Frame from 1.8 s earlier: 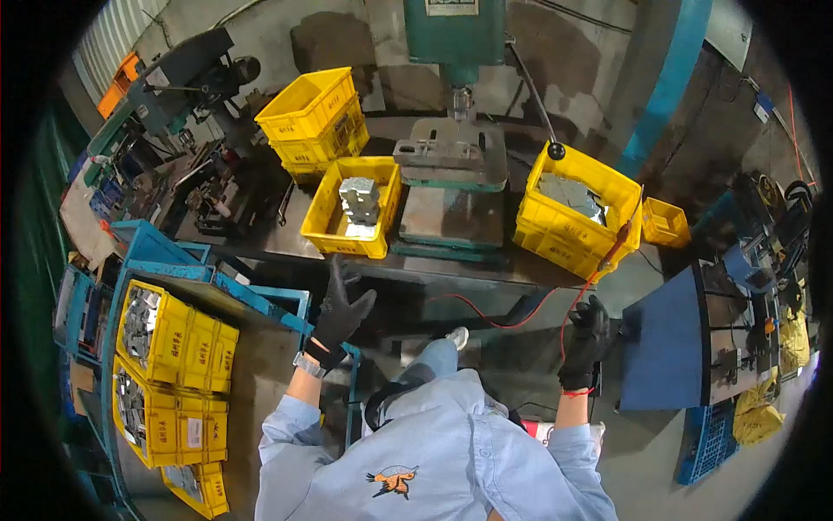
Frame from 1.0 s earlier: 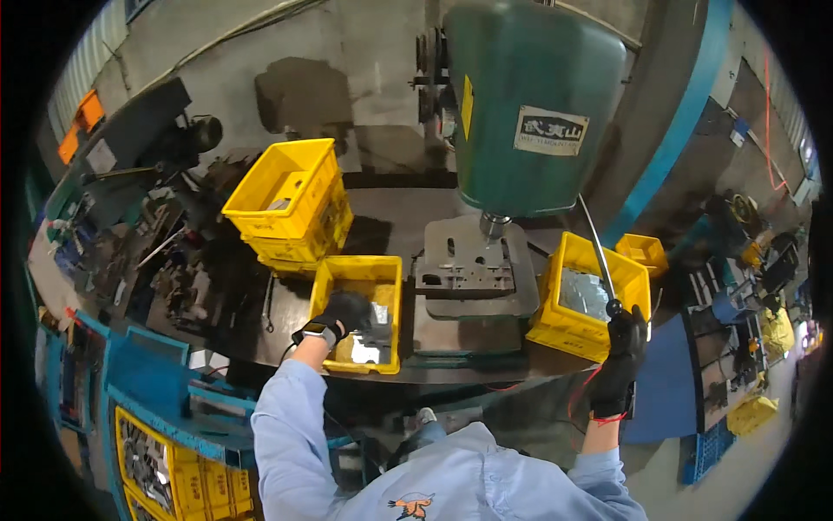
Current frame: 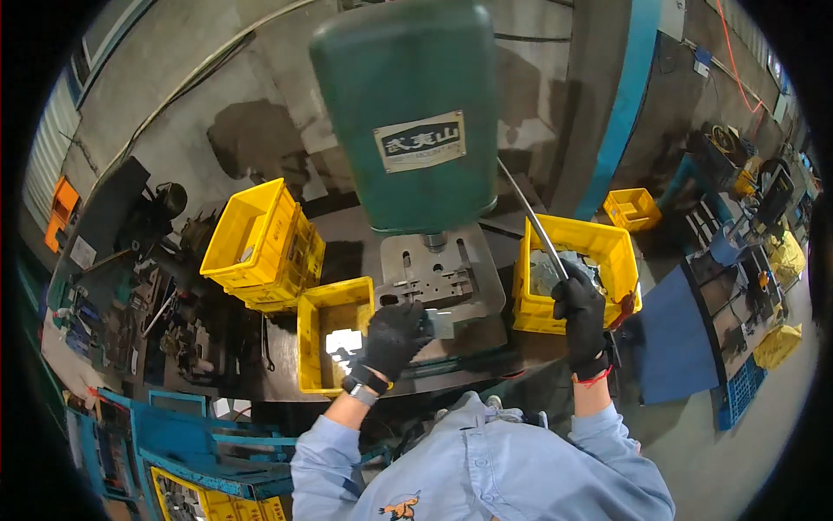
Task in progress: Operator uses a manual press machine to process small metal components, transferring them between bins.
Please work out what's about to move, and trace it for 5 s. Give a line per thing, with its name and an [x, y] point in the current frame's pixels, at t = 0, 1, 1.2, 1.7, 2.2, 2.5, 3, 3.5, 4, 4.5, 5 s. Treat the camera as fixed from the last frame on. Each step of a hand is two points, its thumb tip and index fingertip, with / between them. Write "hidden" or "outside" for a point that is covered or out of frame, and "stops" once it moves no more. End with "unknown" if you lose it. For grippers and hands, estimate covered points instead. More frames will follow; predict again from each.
small silver metal plate: [437, 324] [446, 295] [444, 293] [438, 289] [441, 287] [441, 283] [435, 284] [433, 285] [429, 273] stops
steel press lever with black knob: [535, 224] [525, 214] [527, 215] [536, 225] [539, 229] [540, 231] [543, 230] [544, 228] [546, 230] [538, 235] [538, 242]
left hand: [423, 336]/[421, 311] [424, 300]/[423, 292] [432, 304]/[419, 287] [441, 311]/[414, 274] [446, 304]/[422, 269] [450, 307]/[424, 273] [439, 306]/[416, 280] [437, 304]/[412, 282] [418, 291]/[404, 276] [430, 294]/[406, 282] [430, 298]/[407, 280]
right hand: [571, 281]/[557, 266] [568, 286]/[556, 269] [568, 285]/[557, 266] [569, 287]/[557, 267] [576, 284]/[558, 267] [575, 284]/[559, 267] [558, 271]/[555, 244] [560, 283]/[550, 244] [561, 287]/[552, 252] [543, 278]/[539, 268] [536, 272]/[540, 279]

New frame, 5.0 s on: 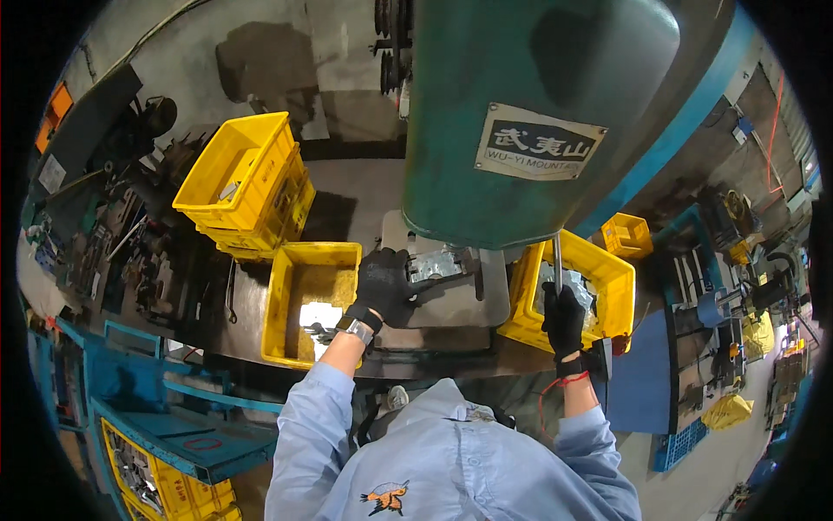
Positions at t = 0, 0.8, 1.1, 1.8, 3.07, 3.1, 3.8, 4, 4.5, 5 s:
steel press lever with black knob: [557, 262] [551, 269] [549, 268] [542, 251] [561, 255] [561, 255] [576, 254] stops
left hand: [427, 290]/[406, 264] [433, 289]/[408, 264] [436, 291]/[410, 264] [436, 291]/[406, 262] [423, 293]/[404, 265] [423, 292]/[404, 264] [427, 289]/[404, 264] [430, 280]/[412, 260] [417, 271]/[398, 244] [426, 284]/[408, 250]
right hand: [546, 291]/[547, 298] [539, 291]/[542, 291] [539, 284]/[539, 286] [526, 287]/[527, 285] [549, 295]/[547, 294] [550, 295]/[548, 294] [568, 301]/[563, 297] [566, 301]/[561, 296] stops

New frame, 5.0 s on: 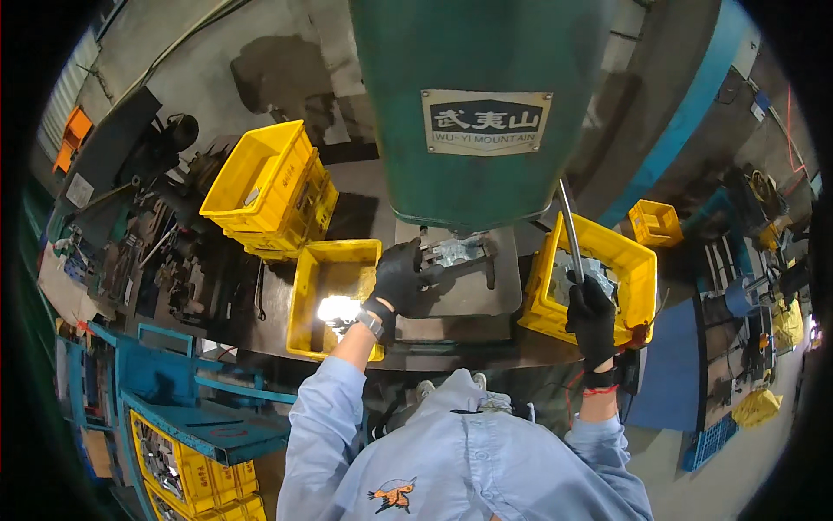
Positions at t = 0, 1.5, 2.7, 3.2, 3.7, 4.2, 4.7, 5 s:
steel press lever with black knob: [571, 234] [587, 247] [585, 240] stops
left hand: [439, 275]/[421, 243] [372, 253]/[384, 236] [472, 314]/[468, 311] [491, 350]/[492, 346] [494, 357]/[500, 351] [488, 358]/[500, 350] [434, 281]/[429, 255] [434, 290]/[431, 253]
right hand: [572, 290]/[569, 283] [587, 315]/[578, 295] [450, 369]/[432, 352] [450, 359]/[435, 340] [445, 350]/[442, 337] [450, 371]/[431, 351] [480, 328]/[470, 309] [499, 298]/[487, 273]

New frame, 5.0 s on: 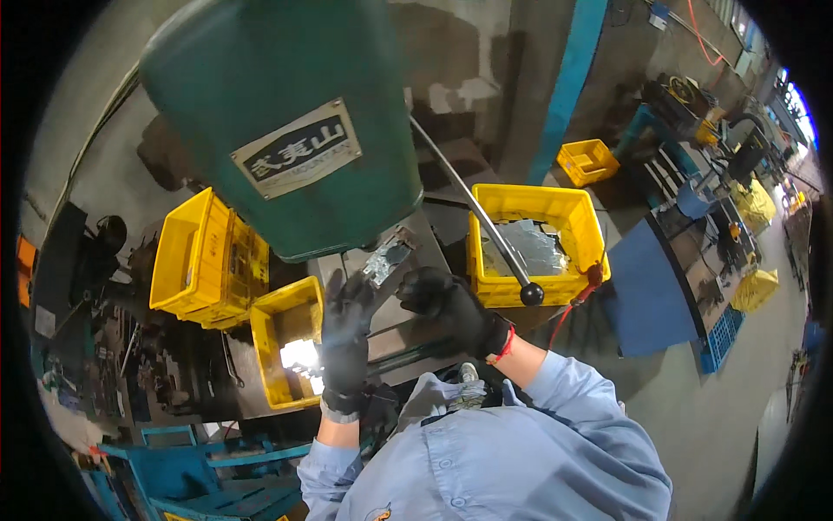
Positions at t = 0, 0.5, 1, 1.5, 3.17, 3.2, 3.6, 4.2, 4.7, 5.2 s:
steel press lever with black knob: [472, 202] [472, 202] [472, 202] [472, 202] [479, 206] [480, 207] [484, 212] [484, 215] [502, 220] [502, 220]
left hand: [359, 311]/[345, 277] [453, 357]/[470, 337] [437, 331]/[439, 319] [445, 342]/[446, 337] [379, 295]/[353, 274] [378, 295]/[353, 274] [390, 290]/[358, 273] [390, 285]/[361, 276] [373, 280]/[342, 263] [335, 273]/[327, 263]
right hand: [423, 296]/[405, 276] [401, 305]/[387, 283] [405, 350]/[386, 335] [399, 354]/[381, 341] [508, 266]/[499, 235] [507, 267]/[497, 237] [500, 262]/[494, 254] [494, 261]/[489, 258] [486, 310]/[472, 302] [380, 369]/[370, 371]

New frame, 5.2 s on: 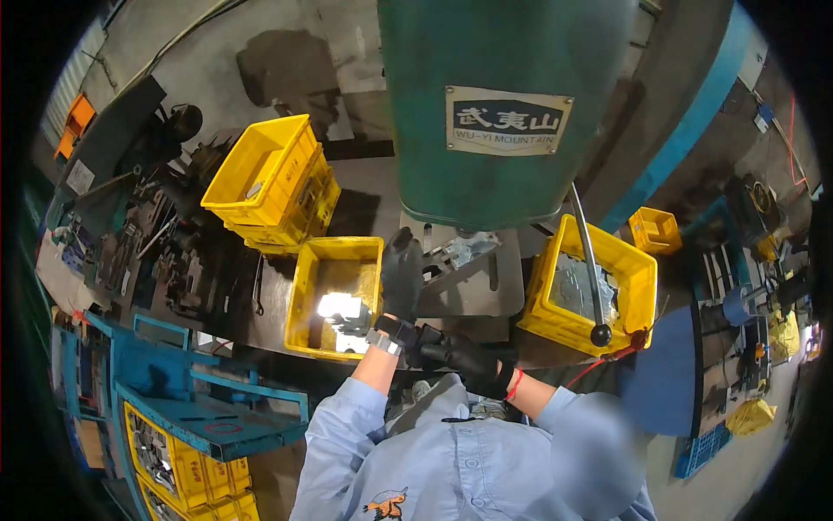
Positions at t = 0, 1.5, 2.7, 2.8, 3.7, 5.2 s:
steel press lever with black knob: [590, 255] [585, 242] [564, 251] [563, 252] [560, 254] [574, 242]
left hand: [416, 244]/[408, 231] [459, 278]/[429, 251] [460, 282]/[433, 258] [460, 280]/[433, 257] [454, 283]/[435, 247] [446, 273]/[433, 255]
right hand: [425, 352]/[411, 349] [600, 295]/[611, 267] [554, 282]/[557, 288] [554, 281]/[558, 288] [550, 277]/[553, 282] [566, 283]/[564, 289]

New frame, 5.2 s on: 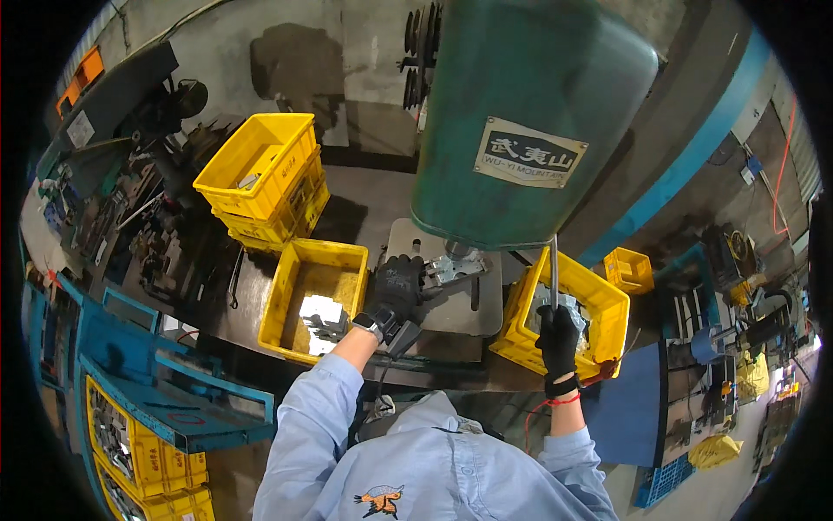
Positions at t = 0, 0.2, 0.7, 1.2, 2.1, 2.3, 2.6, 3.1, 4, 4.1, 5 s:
steel press lever with black knob: [554, 272] [555, 272] [563, 269] [556, 273] [542, 284] [541, 283] [538, 284] [539, 280] [548, 272] [548, 272] [565, 268]
left hand: [428, 289]/[417, 270] [426, 289]/[416, 271] [431, 287]/[422, 268] [441, 287]/[432, 262] [442, 288]/[431, 269] [443, 286]/[431, 269] [450, 295]/[432, 269] [449, 288]/[436, 263] [444, 287]/[431, 268] [449, 287]/[430, 268] [434, 275]/[424, 257]
right hand: [544, 309]/[541, 315] [545, 312]/[543, 318] [554, 315]/[556, 312] [545, 316]/[547, 319] [531, 308]/[531, 314] [529, 307]/[531, 314] [528, 301]/[530, 309] [527, 303]/[530, 307] [537, 310]/[534, 310] [538, 311]/[535, 312] [557, 324]/[555, 312]

